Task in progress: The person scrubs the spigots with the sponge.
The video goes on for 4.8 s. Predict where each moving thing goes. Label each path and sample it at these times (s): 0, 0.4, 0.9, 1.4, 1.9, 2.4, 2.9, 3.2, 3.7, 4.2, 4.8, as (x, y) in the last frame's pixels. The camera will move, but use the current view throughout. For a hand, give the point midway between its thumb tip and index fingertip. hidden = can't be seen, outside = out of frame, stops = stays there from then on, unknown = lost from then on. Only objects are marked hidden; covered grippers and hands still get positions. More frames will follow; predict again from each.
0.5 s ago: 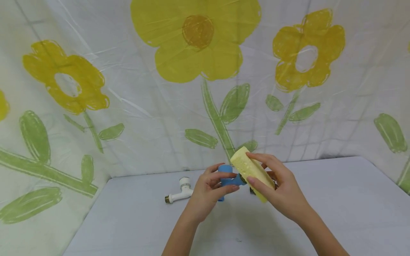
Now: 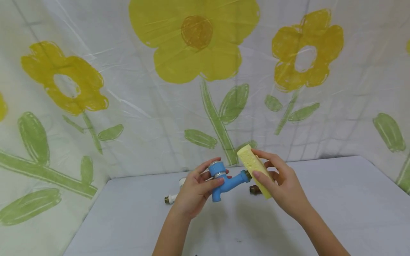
yellow sponge: (256, 170) (256, 170) (257, 170) (257, 168) (252, 171) (242, 177) (238, 181) (241, 179) stops
blue spigot: (226, 183) (225, 183) (222, 181) (221, 181) (221, 179) (217, 177) (215, 177) (218, 177) stops
left hand: (219, 168) (218, 167) (215, 166) (214, 166) stops
right hand: (250, 161) (250, 161) (249, 165) (248, 168) (244, 171) (234, 175) (228, 180) (232, 181) (231, 182) (230, 180) (234, 180)

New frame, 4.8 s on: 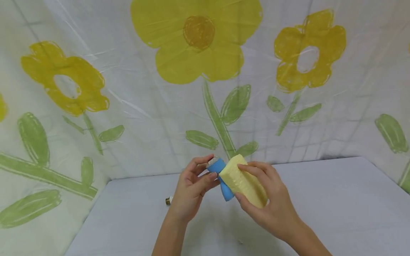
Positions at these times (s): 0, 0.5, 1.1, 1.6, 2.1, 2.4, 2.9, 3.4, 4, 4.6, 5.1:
blue spigot: (221, 178) (223, 178) (223, 177) (221, 175) (216, 174) (223, 177) (224, 174) (226, 174) (215, 166) stops
left hand: (214, 166) (216, 172) (216, 173) (215, 172) (210, 166) (216, 166) (214, 166) (213, 166) (205, 162) (207, 163) (202, 160)
right hand: (236, 182) (239, 183) (240, 184) (237, 185) (235, 184) (240, 178) (241, 176) (243, 172) (232, 183) (234, 182) (231, 184)

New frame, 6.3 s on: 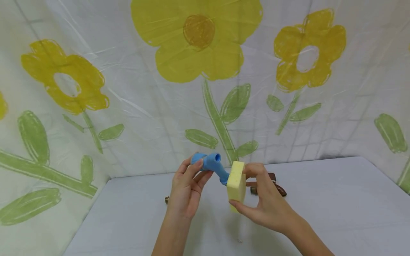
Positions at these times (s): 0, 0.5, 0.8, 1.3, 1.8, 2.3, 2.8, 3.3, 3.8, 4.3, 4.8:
yellow sponge: (236, 185) (238, 181) (242, 177) (246, 174) (248, 173) (252, 168) (261, 163) (264, 162) (265, 169) stops
blue spigot: (211, 164) (221, 174) (229, 180) (232, 179) (234, 176) (231, 175) (237, 182) (240, 186) (237, 195) (236, 200) (235, 192)
left hand: (199, 159) (212, 164) (224, 169) (225, 168) (232, 173) (230, 169) (234, 176) (231, 182) (230, 188) (225, 191) (227, 185)
right hand: (234, 187) (237, 179) (241, 172) (247, 167) (249, 166) (255, 164) (264, 160) (268, 160) (269, 161) (266, 162) (265, 161)

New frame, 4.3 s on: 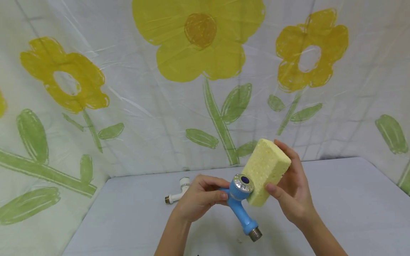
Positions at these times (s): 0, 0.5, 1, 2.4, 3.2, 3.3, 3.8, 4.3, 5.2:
yellow sponge: (265, 171) (266, 171) (267, 165) (251, 176) (256, 176) (255, 177) (254, 179) (256, 180) (259, 183)
blue spigot: (237, 201) (236, 193) (237, 182) (222, 174) (222, 175) (221, 175) (221, 174) (224, 181) (229, 187)
left hand: (225, 192) (228, 185) (232, 178) (217, 167) (219, 171) (218, 171) (217, 174) (218, 184) (221, 191)
right hand: (267, 163) (267, 162) (271, 157) (244, 174) (247, 177) (246, 179) (242, 184) (243, 182) (252, 177)

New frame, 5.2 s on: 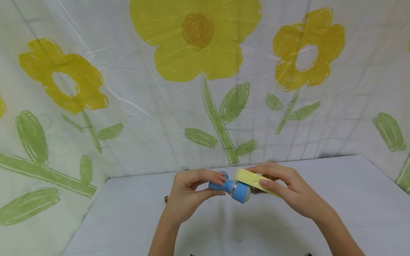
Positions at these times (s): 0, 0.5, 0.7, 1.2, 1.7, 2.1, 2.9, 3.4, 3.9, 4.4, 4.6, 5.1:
yellow sponge: (258, 182) (258, 179) (252, 177) (251, 178) (249, 178) (255, 174) (255, 172) (265, 166) (268, 164) stops
blue spigot: (227, 186) (224, 182) (222, 174) (223, 180) (220, 175) (225, 181) (222, 181) (225, 175) (221, 172) (220, 177) stops
left hand: (219, 190) (216, 181) (212, 172) (218, 178) (210, 167) (218, 173) (213, 165) (216, 168) (215, 168) (218, 170) (216, 172) (219, 176)
right hand: (250, 176) (250, 172) (248, 170) (242, 174) (248, 181) (250, 176) (251, 165) (261, 158) (264, 157) stops

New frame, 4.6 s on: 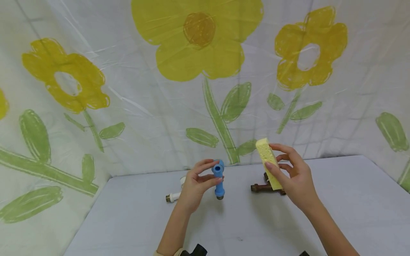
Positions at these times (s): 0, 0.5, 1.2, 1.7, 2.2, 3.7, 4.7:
yellow sponge: (270, 164) (271, 163) (269, 164) (270, 164) (270, 164) (269, 165) (261, 169)
blue spigot: (219, 176) (221, 178) (224, 180) (226, 185) stops
white spigot: (175, 196) (175, 196) (175, 196) (175, 196) (175, 196) (188, 191) (192, 172)
left hand: (217, 172) (220, 175) (225, 182) (227, 187) (225, 185) (179, 195) (186, 180)
right hand: (266, 155) (267, 155) (265, 155) (265, 156) (266, 156) (265, 156) (256, 160)

